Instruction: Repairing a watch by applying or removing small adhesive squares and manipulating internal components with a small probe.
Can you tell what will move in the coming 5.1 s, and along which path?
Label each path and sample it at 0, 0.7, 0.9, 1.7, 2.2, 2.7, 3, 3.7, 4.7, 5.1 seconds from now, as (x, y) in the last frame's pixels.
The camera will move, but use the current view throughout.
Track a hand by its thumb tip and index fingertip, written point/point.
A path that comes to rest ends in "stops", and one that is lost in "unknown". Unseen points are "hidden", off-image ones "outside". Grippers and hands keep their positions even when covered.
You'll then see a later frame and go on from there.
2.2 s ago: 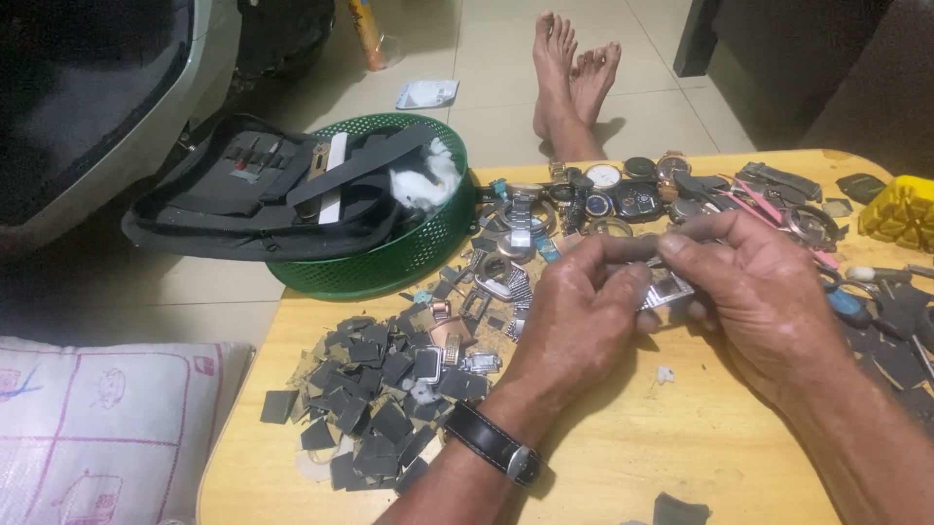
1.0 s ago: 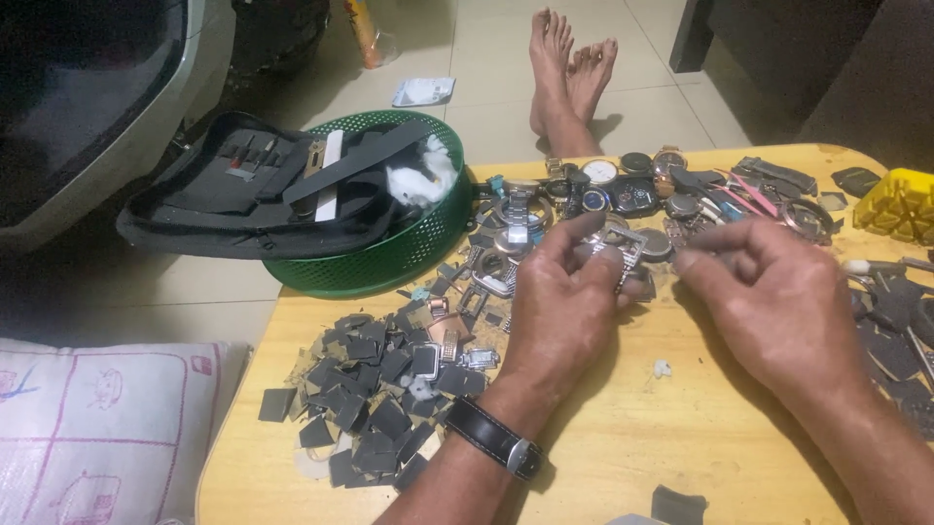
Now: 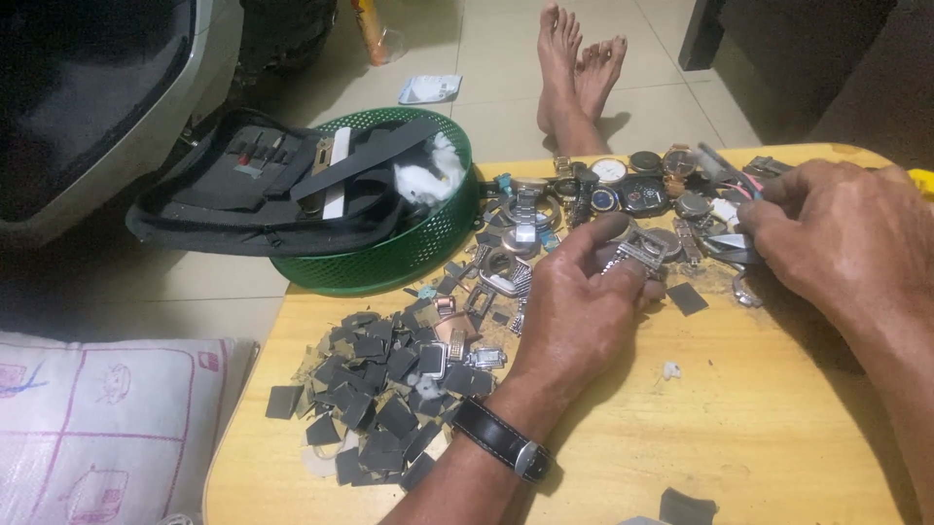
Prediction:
silver rectangular watch with metal link band: (638, 251) (617, 245) (616, 246) (614, 248) (610, 242) (623, 248) (612, 242) (619, 245) (607, 263) (605, 236)
blue and black handled brush tool: (741, 252) (664, 283) (680, 267) (687, 257) (661, 269) (692, 244) (669, 262) (670, 262) (670, 266) (677, 261)
left hand: (635, 276)/(618, 219) (615, 275)/(586, 212) (614, 277)/(580, 212) (627, 263)/(613, 214) (617, 251)/(598, 203) (619, 247)/(612, 212) (614, 263)/(581, 202) (637, 278)/(600, 209) (638, 278)/(625, 222) (617, 257)/(599, 214)
right hand: (770, 206)/(787, 205) (679, 299)/(676, 286) (695, 288)/(695, 274) (698, 276)/(704, 255) (671, 290)/(681, 285) (709, 259)/(718, 258) (683, 279)/(691, 273) (687, 268)/(693, 272) (682, 283)/(694, 284) (695, 281)/(707, 284)

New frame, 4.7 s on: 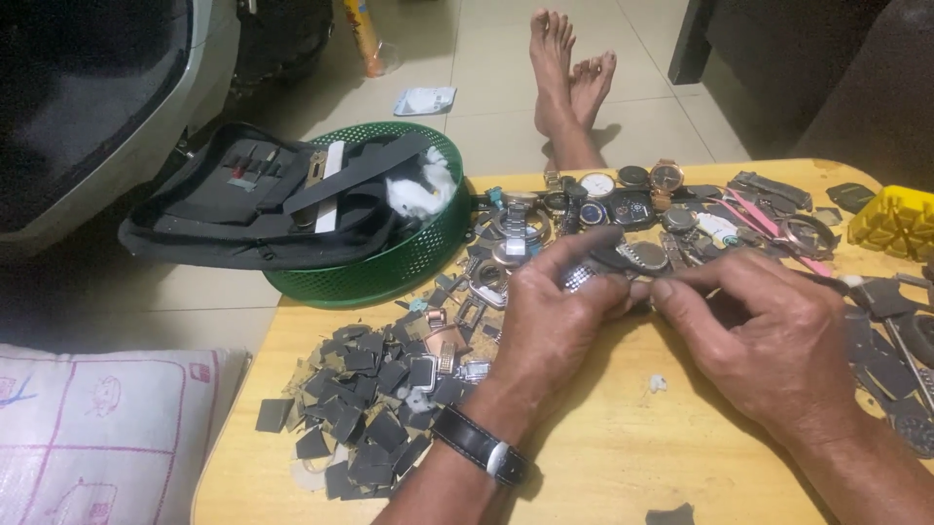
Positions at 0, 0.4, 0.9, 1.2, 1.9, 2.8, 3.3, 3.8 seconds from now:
silver rectangular watch with metal link band: (595, 271) (593, 244) (610, 263) (614, 263) (617, 257) (631, 274) (603, 260) (599, 257)
blue and black handled brush tool: (657, 274) (662, 269) (666, 258) (676, 260) (665, 268) (649, 275) (724, 236) (869, 353)
left hand: (624, 287)/(613, 231) (604, 265)/(587, 223) (629, 276)/(632, 249) (611, 281)/(608, 258) (631, 279)/(603, 218) (613, 284)/(591, 208) (596, 278)/(578, 214) (582, 263)/(574, 217)
right hand: (669, 291)/(681, 292) (681, 289)/(693, 292) (689, 265)/(695, 271) (693, 276)/(701, 281) (684, 282)/(692, 287) (677, 282)/(686, 294) (748, 246)/(762, 245) (673, 282)/(673, 276)

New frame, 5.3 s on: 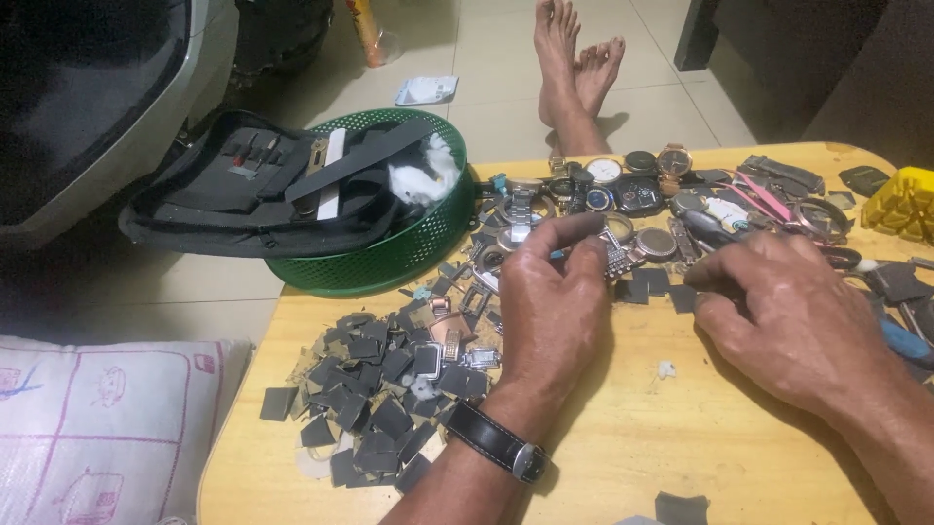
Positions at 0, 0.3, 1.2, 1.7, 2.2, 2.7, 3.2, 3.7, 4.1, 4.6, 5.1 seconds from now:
silver rectangular watch with metal link band: (613, 254) (618, 254) (660, 263) (654, 267) (648, 284) (649, 279) (659, 284) (654, 273) (647, 256) (679, 265) (667, 282)
small dark gray square sheet: (683, 298) (688, 285) (676, 249) hidden hidden hidden hidden hidden (655, 266) hidden hidden
left hand: (600, 251)/(601, 221) (607, 257)/(608, 219) (642, 267)/(644, 230) (638, 272)/(636, 229) (617, 271)/(622, 232) (621, 268)/(617, 225) (628, 270)/(629, 227) (628, 262)/(640, 237) (632, 264)/(624, 223) (643, 249)/(636, 217) (646, 278)/(646, 263)
right hand: (710, 305)/(707, 288) (727, 296)/(722, 295) (693, 263)/(693, 233) (694, 264)/(693, 229) (686, 282)/(668, 238) (682, 287)/(669, 242) (686, 267)/(684, 246) (688, 272)/(676, 249) (673, 280)/(668, 242) (724, 251)/(703, 243) (709, 276)/(695, 249)

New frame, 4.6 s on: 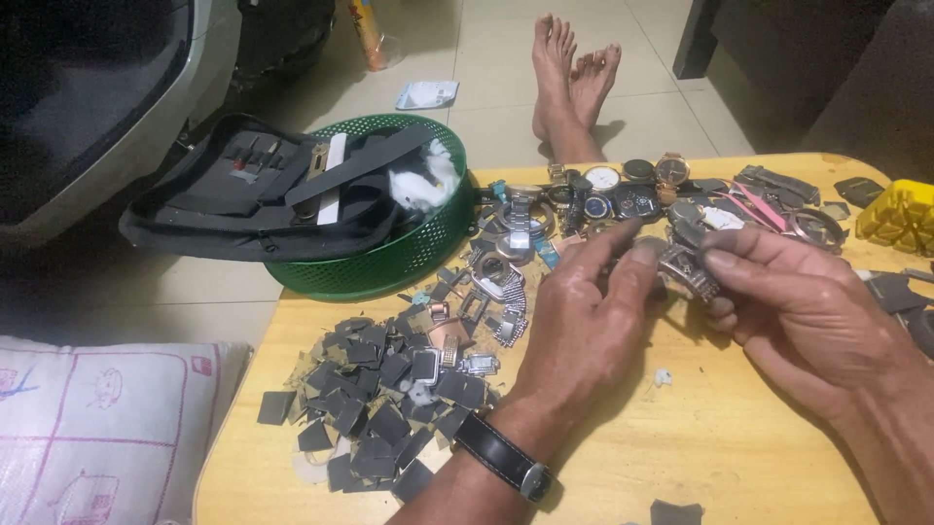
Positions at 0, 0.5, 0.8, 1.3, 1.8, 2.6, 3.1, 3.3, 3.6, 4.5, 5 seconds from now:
silver rectangular watch with metal link band: (683, 271) (671, 287) (668, 286) (667, 285) (669, 281) (662, 274) (662, 269) (664, 264) (665, 264) (676, 290) (678, 287)
left hand: (648, 255)/(640, 223) (650, 283)/(650, 269) (646, 280)/(645, 266) (650, 280)/(646, 264) (650, 276)/(643, 266) (646, 270)/(640, 258) (645, 277)/(638, 241) (642, 274)/(633, 239) (644, 274)/(636, 244) (651, 287)/(661, 257) (650, 285)/(665, 265)
right hand: (727, 258)/(707, 249) (712, 282)/(698, 256) (700, 273)/(694, 247) (700, 274)/(698, 246) (707, 280)/(695, 241) (701, 273)/(695, 239) (706, 264)/(704, 230) (680, 288)/(690, 228) (685, 282)/(694, 232) (703, 257)/(702, 241) (709, 270)/(694, 239)

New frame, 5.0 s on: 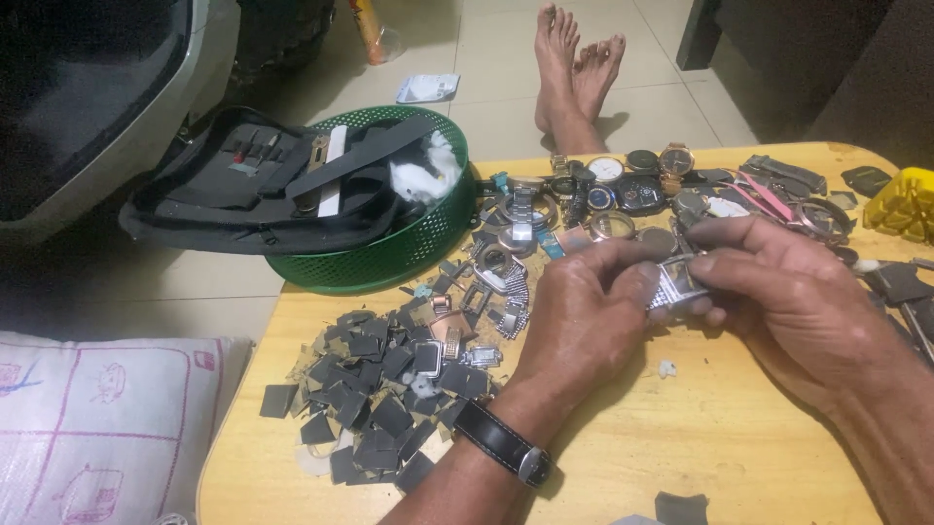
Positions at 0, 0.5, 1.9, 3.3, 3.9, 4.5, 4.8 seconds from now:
left hand: (649, 277)/(664, 257) (662, 289)/(663, 253) (642, 306)/(648, 217) (637, 286)/(661, 243) (640, 265)/(612, 223) (661, 282)/(631, 226) (664, 293)/(638, 219)
right hand: (709, 263)/(693, 232) (712, 265)/(698, 226) (683, 266)/(693, 227) (714, 248)/(718, 213) (703, 258)/(700, 237) (712, 256)/(699, 220) (691, 266)/(681, 241)

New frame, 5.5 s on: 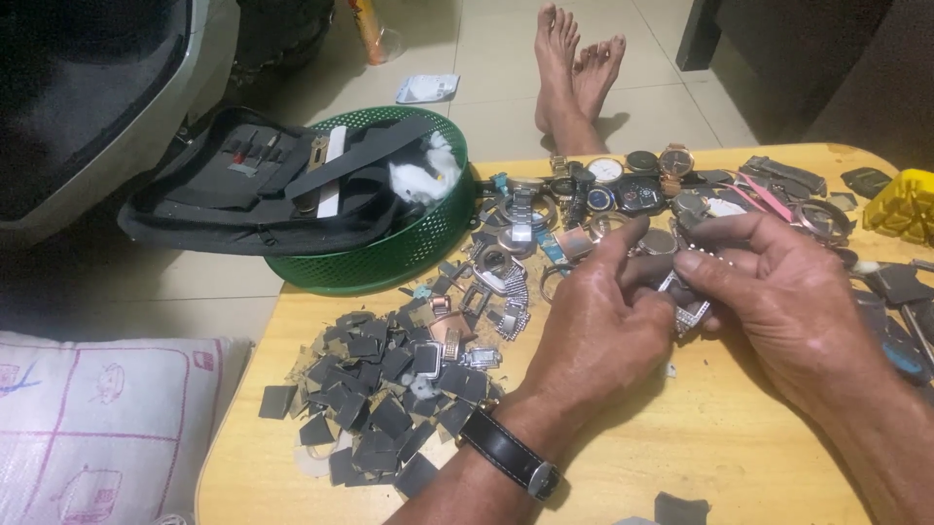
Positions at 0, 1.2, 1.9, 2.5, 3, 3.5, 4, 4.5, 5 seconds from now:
silver rectangular watch with metal link band: (687, 296) (682, 284) (668, 281) (668, 286) (667, 286) (674, 284) (663, 276) (670, 278) (678, 274)
left hand: (647, 312)/(639, 219) (648, 285)/(625, 219) (647, 278)/(654, 250) (648, 279)/(657, 253) (646, 280)/(655, 253) (648, 276)/(656, 255) (647, 268)/(647, 245) (643, 272)/(647, 252) (662, 276)/(666, 252)
right hand: (698, 260)/(697, 230) (714, 264)/(698, 242) (706, 279)/(691, 254) (693, 276)/(686, 256) (691, 275)/(684, 251) (698, 258)/(701, 247) (702, 279)/(698, 242) (711, 285)/(699, 246) (703, 287)/(688, 243)

